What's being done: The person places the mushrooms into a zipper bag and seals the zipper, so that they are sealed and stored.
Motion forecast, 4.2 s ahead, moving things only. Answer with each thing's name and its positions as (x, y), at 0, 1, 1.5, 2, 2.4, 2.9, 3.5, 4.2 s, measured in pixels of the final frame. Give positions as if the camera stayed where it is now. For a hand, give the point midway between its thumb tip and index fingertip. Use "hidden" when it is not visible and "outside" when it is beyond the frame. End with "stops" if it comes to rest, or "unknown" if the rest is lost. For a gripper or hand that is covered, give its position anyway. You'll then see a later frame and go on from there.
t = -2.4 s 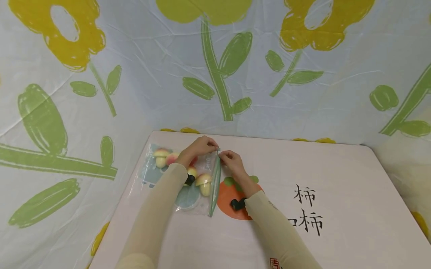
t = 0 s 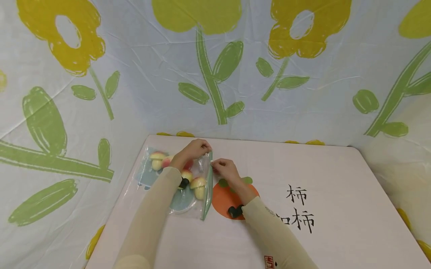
right hand: (212, 165) (210, 174) (209, 179) (210, 183) (209, 187) (209, 191) (209, 197) (210, 206)

